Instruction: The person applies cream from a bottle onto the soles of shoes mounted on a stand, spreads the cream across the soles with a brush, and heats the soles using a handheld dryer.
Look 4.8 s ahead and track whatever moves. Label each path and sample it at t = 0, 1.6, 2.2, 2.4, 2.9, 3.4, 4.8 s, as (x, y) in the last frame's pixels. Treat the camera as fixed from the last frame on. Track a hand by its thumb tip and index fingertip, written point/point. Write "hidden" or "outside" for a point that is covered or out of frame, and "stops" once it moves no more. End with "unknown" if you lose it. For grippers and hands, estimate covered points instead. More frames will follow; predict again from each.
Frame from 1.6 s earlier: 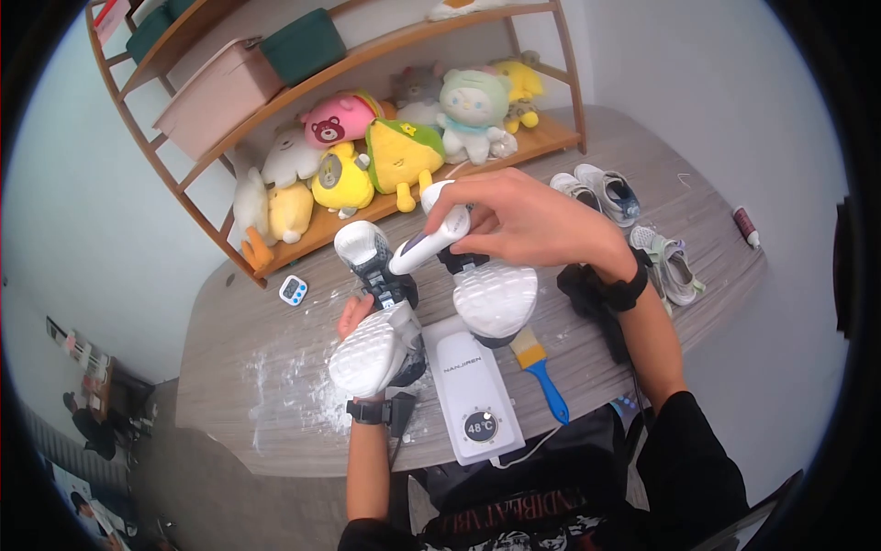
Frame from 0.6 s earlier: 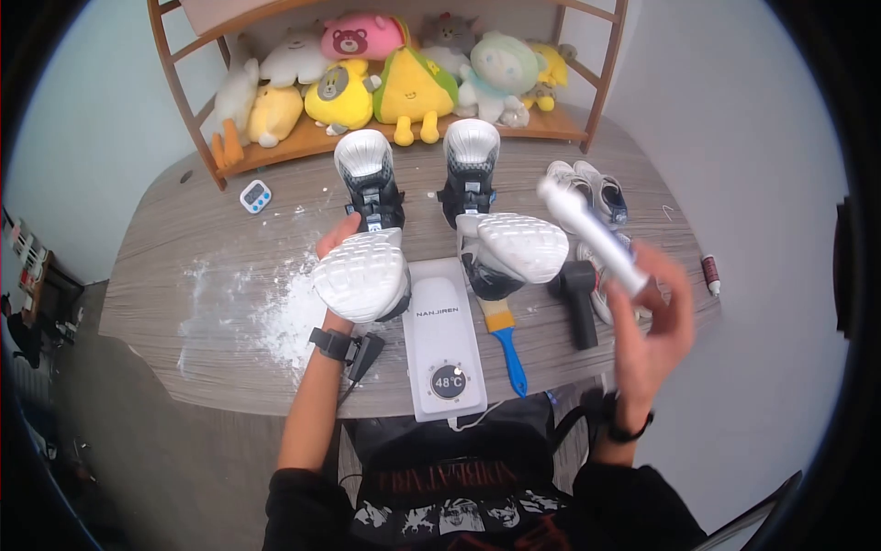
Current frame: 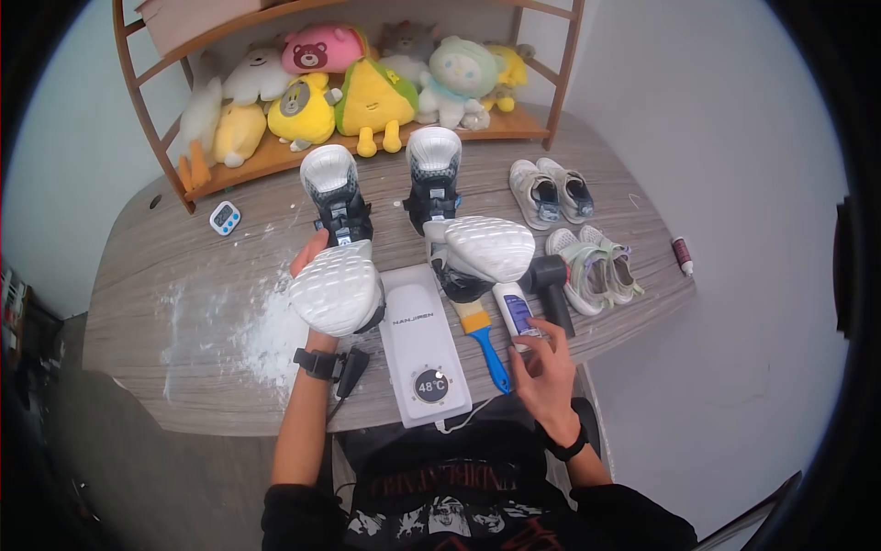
blue and yellow brush: (483, 339) (579, 187) (509, 198) stops
right hand: (517, 352)/(522, 342) (598, 164)/(605, 165) (534, 175)/(538, 179) (532, 177)/(536, 179) (529, 181)/(534, 180) (528, 183)/(533, 180) (526, 193)/(538, 176)

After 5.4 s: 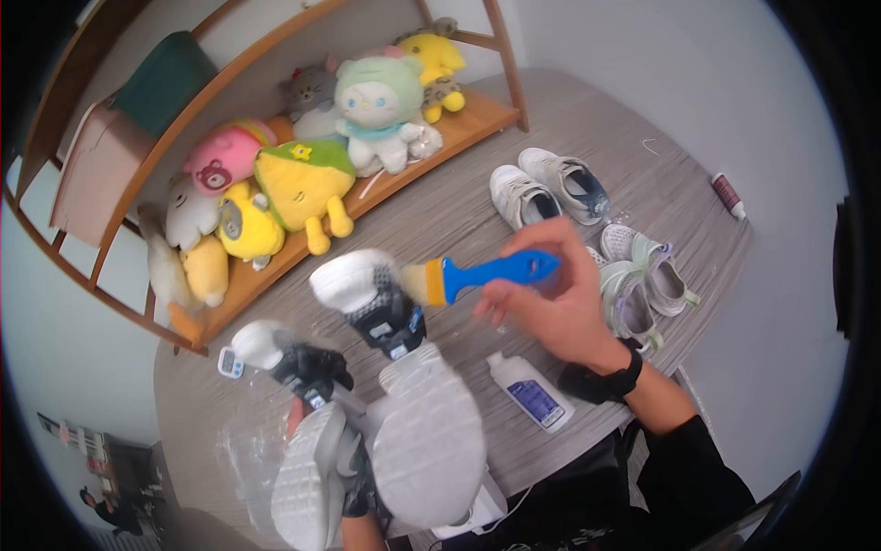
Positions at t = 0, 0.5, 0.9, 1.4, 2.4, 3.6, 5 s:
blue and yellow brush: (471, 277) (403, 299) (273, 376) (244, 387) (449, 278) (273, 384) (335, 370)
right hand: (489, 296)/(505, 249) (402, 310)/(439, 260) (244, 380)/(283, 324) (234, 397)/(239, 354) (487, 291)/(520, 264) (276, 398)/(270, 370) (339, 368)/(338, 336)

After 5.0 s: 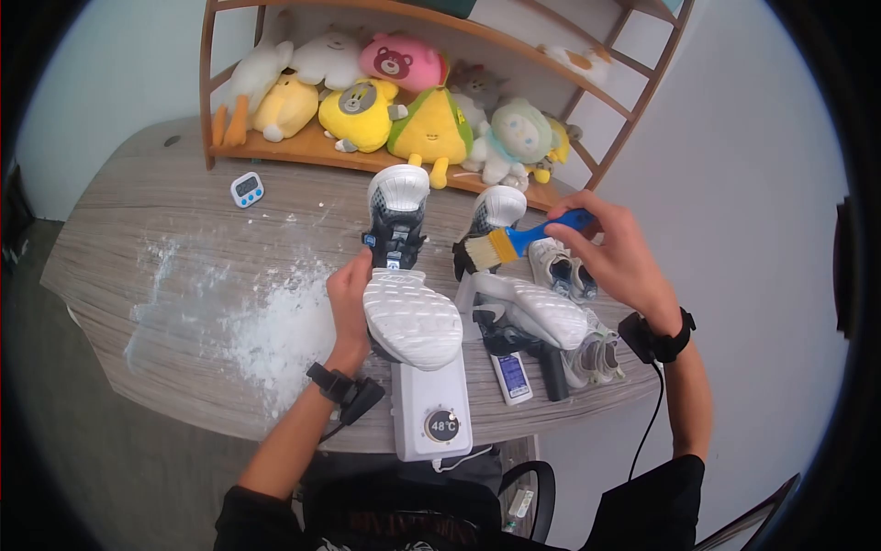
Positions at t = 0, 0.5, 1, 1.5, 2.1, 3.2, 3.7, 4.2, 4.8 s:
blue and yellow brush: (527, 236) (562, 274) (560, 257) (510, 221) (470, 241) (530, 174) (514, 230) (492, 234) (517, 153)
left hand: (367, 254)/(376, 276) (360, 251)/(365, 282) (361, 252)/(368, 281) (361, 255)/(376, 265) (390, 282)/(379, 250) (350, 253)/(372, 252) (353, 250)/(373, 252) (357, 255)/(375, 255) (360, 252)/(381, 257)
right hand: (552, 233)/(557, 220) (585, 272)/(585, 271) (582, 246)/(581, 248) (533, 210)/(538, 208) (481, 233)/(482, 228) (555, 176)/(541, 170) (528, 217)/(527, 217) (506, 220)/(499, 221) (556, 144)/(538, 146)

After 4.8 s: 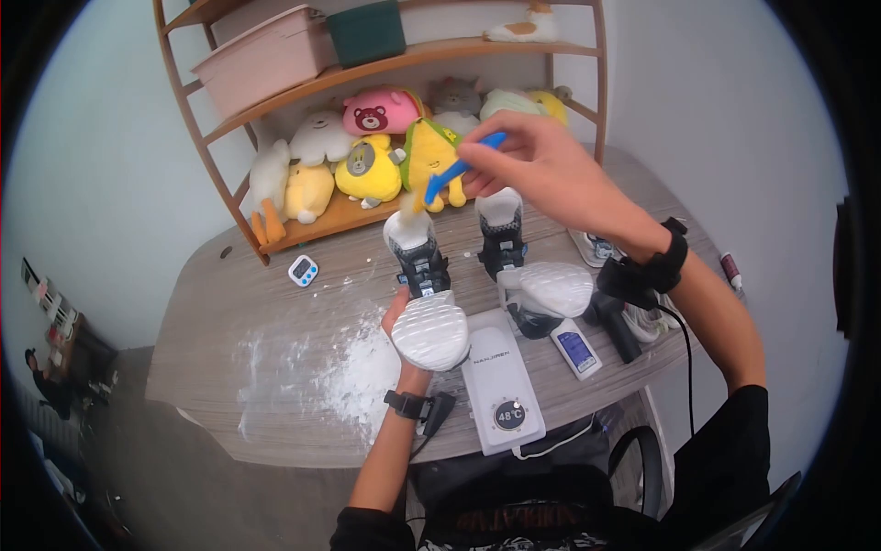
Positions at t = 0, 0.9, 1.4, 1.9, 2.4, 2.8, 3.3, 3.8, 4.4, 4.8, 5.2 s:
blue and yellow brush: (447, 175) (428, 244) (398, 209) (336, 227) (365, 249) (333, 247) (365, 288) (349, 264) (521, 257) (543, 338) (511, 314)
left hand: (402, 290)/(422, 288) (403, 287)/(424, 301) (405, 288)/(421, 307) (390, 291)/(402, 315) (385, 294)/(397, 315) (391, 291)/(403, 313) (373, 308)/(399, 311) (377, 305)/(402, 310) (384, 300)/(402, 309) (408, 313)/(403, 303) (400, 332)/(397, 317)
right hand: (469, 152)/(467, 156) (447, 224)/(439, 215) (421, 187)/(409, 174) (358, 204)/(347, 191) (374, 232)/(372, 221) (326, 229)/(334, 211) (356, 291)/(362, 273) (348, 256)/(345, 236) (605, 322)/(630, 289) (564, 373)/(583, 351) (525, 355)/(534, 331)

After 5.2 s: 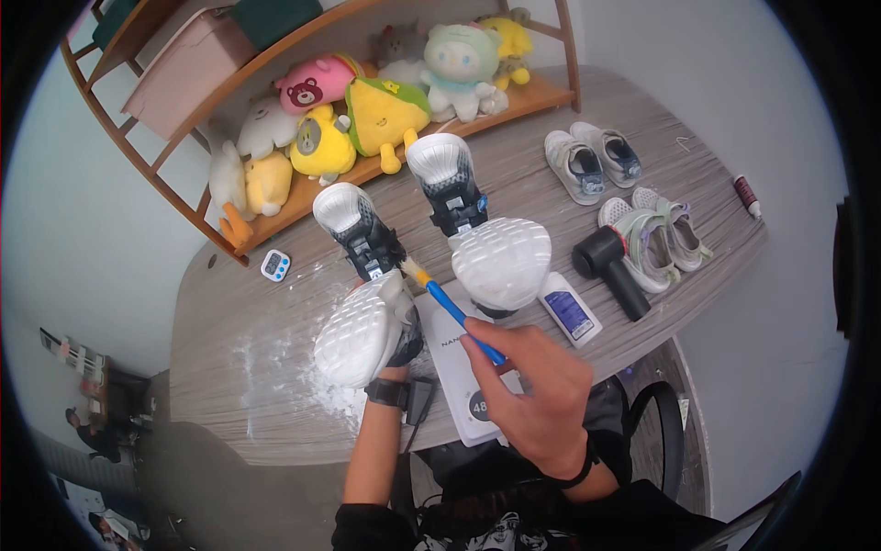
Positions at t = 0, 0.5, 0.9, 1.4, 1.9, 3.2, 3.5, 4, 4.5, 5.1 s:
blue and yellow brush: (446, 302) (448, 297) (437, 300) (449, 321) (453, 293) (465, 439) (475, 322) (469, 342) (454, 426) (475, 346)
right hand: (475, 350)/(477, 324) (481, 343)/(495, 321) (485, 356)/(500, 318) (521, 356)/(525, 336) (473, 350)/(484, 320) (552, 484)/(558, 463) (524, 366)/(536, 343) (520, 372)/(530, 350) (541, 447)/(540, 435) (512, 372)/(526, 353)

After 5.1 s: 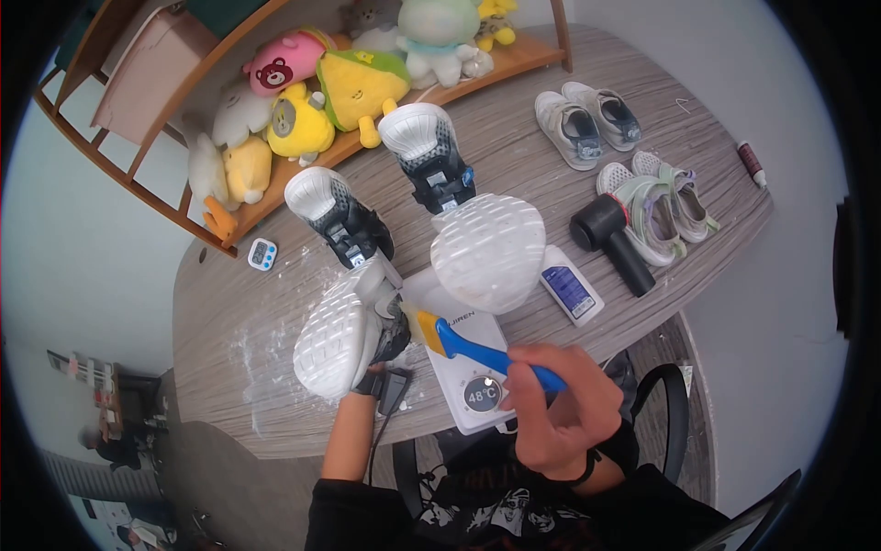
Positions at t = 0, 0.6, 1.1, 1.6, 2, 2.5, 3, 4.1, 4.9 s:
blue and yellow brush: (463, 346) (441, 425) (454, 475) (433, 406) (428, 421) (421, 482) (412, 432) (348, 462) (357, 471)
right hand: (504, 372)/(519, 353) (466, 484)/(488, 458) outside/(542, 516) (438, 451)/(467, 430) (440, 490)/(471, 453) outside/(484, 543) (418, 487)/(457, 466) (391, 509)/(365, 520) (387, 533)/(370, 547)

